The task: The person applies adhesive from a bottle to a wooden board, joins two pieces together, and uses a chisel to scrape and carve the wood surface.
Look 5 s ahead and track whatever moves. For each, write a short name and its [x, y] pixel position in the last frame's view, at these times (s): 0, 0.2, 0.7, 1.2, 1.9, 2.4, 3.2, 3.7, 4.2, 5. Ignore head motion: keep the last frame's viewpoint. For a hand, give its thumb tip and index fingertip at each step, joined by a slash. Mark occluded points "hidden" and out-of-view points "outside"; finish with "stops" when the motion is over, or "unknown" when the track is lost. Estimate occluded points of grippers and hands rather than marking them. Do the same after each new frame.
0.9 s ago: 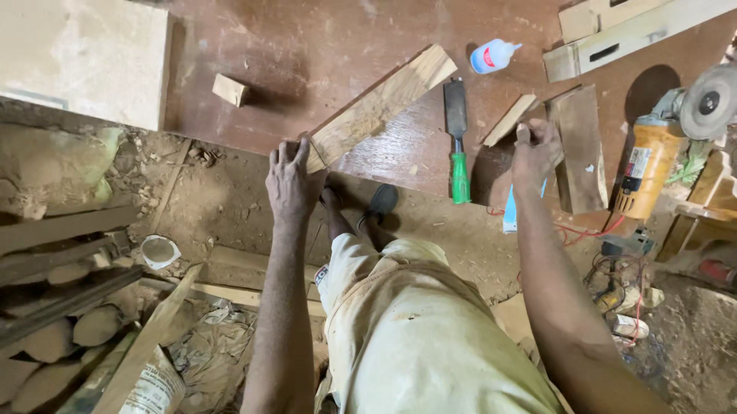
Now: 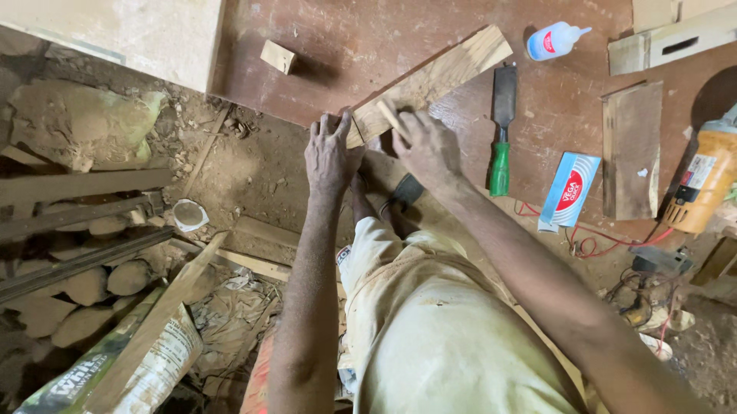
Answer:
small light wooden strip: [393, 118] [420, 104] [504, 86] [565, 127] [528, 140] stops
white glue bottle with red label: [554, 41] [554, 41] [554, 41] [554, 41] [556, 55] [461, 127] [456, 125] [453, 127] [448, 125] [441, 127]
right hand: [397, 130]/[405, 115] [423, 117]/[432, 105] [502, 101]/[512, 90] [556, 116]/[578, 107] [538, 67]/[557, 47] [462, 144]/[468, 118] [461, 139]/[465, 112] [456, 141]/[459, 115] [452, 139]/[455, 116] [446, 139]/[444, 117]

